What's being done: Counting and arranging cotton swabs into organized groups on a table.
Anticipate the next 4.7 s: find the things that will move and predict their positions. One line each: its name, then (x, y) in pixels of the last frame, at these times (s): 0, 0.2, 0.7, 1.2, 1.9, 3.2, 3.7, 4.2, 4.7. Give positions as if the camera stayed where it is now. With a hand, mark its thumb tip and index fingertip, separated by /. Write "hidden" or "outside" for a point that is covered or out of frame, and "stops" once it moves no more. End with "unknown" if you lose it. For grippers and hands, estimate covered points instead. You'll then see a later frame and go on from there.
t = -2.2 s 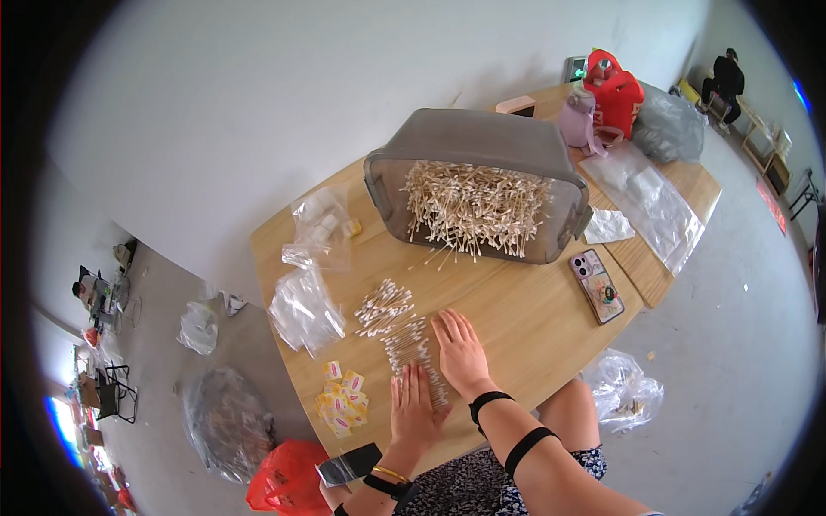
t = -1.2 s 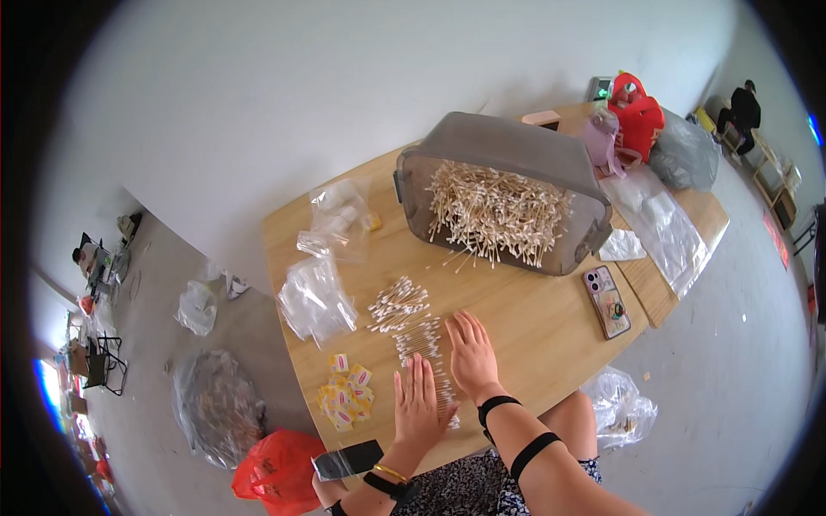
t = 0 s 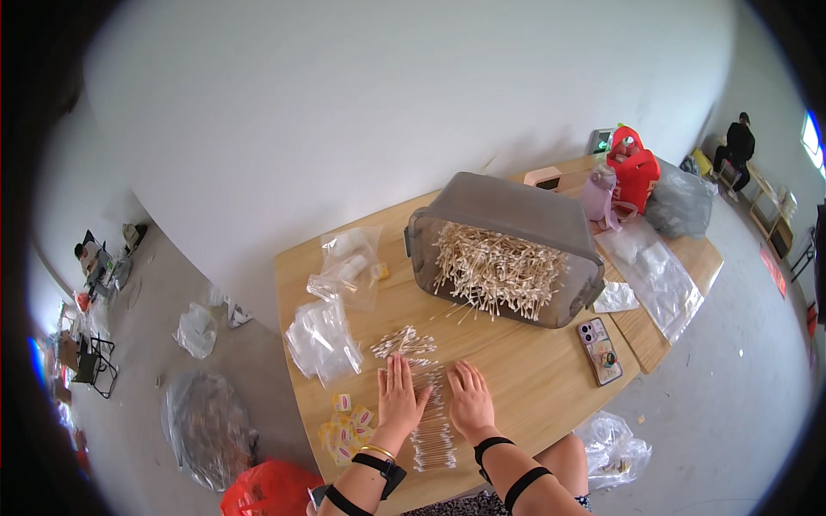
left hand: (431, 386)/(401, 359) (429, 380)/(401, 351) (439, 385)/(420, 350) (434, 393)/(426, 358) (413, 388)/(388, 357) unknown
right hand: (457, 391)/(451, 371) (457, 390)/(451, 370) (456, 390)/(452, 371) (457, 390)/(450, 369) (457, 388)/(452, 368) (464, 375)/(475, 349) stops

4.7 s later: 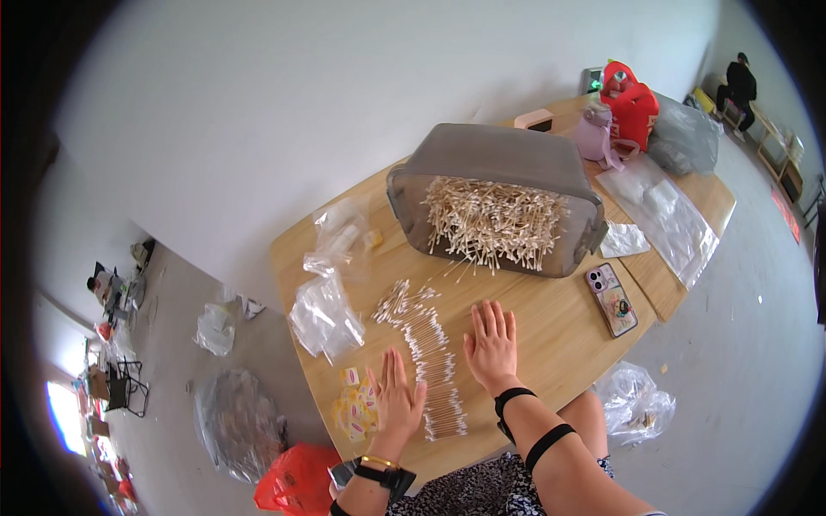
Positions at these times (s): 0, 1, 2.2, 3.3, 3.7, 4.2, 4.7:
left hand: (428, 382)/(393, 352) (458, 411)/(429, 381) (418, 347)/(388, 324) (444, 437)/(425, 413) (449, 439)/(430, 416) (462, 439)/(449, 409) (458, 439)/(448, 411)

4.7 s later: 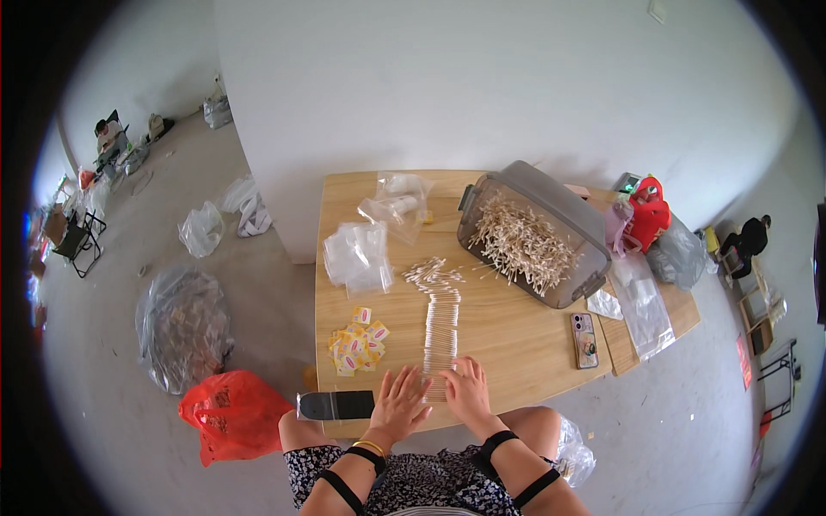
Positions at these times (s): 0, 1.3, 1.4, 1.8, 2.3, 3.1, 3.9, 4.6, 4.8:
small batch of cotton swabs: (438, 388) (429, 392) (428, 392) (425, 396) (387, 398) hidden (388, 396) (387, 398) (372, 401)
small yellow and pink label: hidden hidden hidden hidden (336, 350) (348, 396) (381, 393) (384, 394) (367, 397)
small clear plastic bag: (318, 405) (318, 405) (318, 405) (318, 405) (318, 405) (318, 405) (318, 405) (337, 404) (319, 404)
left hand: (430, 408)/(431, 379) (438, 412)/(414, 374) (437, 413)/(414, 375) (425, 423)/(413, 387) (348, 360)/(342, 351) (348, 386)/(342, 380) (380, 388)/(372, 384) (333, 397)/(322, 399) (344, 409)/(329, 410)
right hand: (450, 384)/(443, 373) (428, 416)/(446, 379) (427, 416)/(446, 379) (415, 420)/(436, 382) (376, 422)/(395, 382) unknown

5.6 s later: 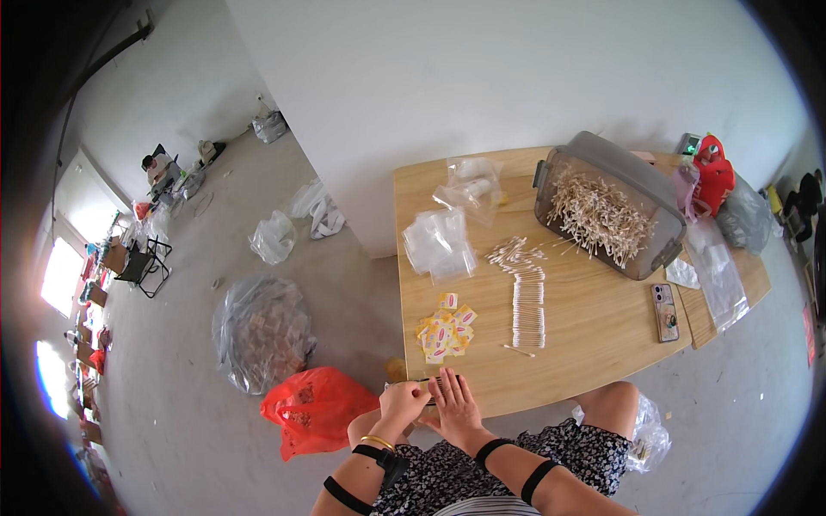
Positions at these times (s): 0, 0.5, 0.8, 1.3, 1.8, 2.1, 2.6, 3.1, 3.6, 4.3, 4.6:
small batch of cotton swabs: (434, 393) (422, 391) (414, 392) stops
small batch of cotton swabs: (528, 337) (528, 337) (528, 337) (528, 337) (524, 339) (524, 337) (521, 351) (527, 356) stops
small yellow and pink label: (429, 388) (413, 390) stops
left hand: (427, 395)/(419, 398) (416, 395)/(397, 387) (418, 396)/(401, 389) (410, 391)/(389, 379) (488, 399)/(483, 382) (500, 395)/(497, 379) (523, 370)/(510, 337) (515, 374)/(493, 340) (524, 373)/(510, 341) (514, 350)/(503, 326) (411, 362)/(399, 350)
right hand: (419, 418)/(433, 379) (428, 416)/(441, 375) (414, 415)/(432, 375) (517, 361)/(524, 349) (530, 346)/(533, 339) (524, 341)/(527, 327) (526, 354)/(526, 339) (520, 377)/(539, 339) (511, 377)/(528, 340) (505, 376)/(525, 340) (503, 381)/(522, 343)

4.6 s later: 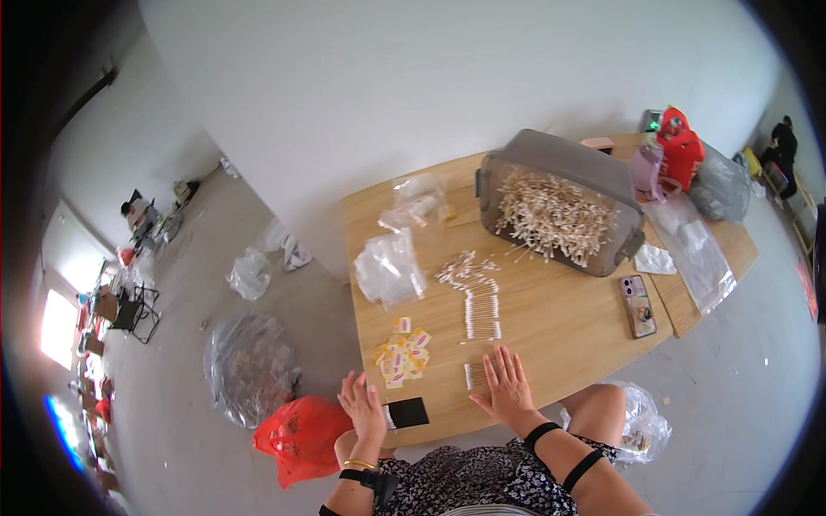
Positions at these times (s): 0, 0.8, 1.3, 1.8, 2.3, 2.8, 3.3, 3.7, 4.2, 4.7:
small batch of cotton swabs: (481, 375) (397, 415) (386, 415) (375, 419) stops
left hand: (375, 387)/(364, 376) (368, 398)/(380, 411) (367, 396)/(375, 406) (365, 411)/(362, 410) (393, 451)/(375, 428) (396, 439)/(394, 433) unknown
right hand: (470, 397)/(485, 356) (407, 430)/(409, 394) (405, 432)/(413, 392) (435, 420)/(431, 388) (504, 399)/(495, 383) (578, 399)/(585, 367) (564, 408)/(570, 381) (560, 408)/(561, 386) (561, 397)/(558, 386) (567, 399)/(563, 387)

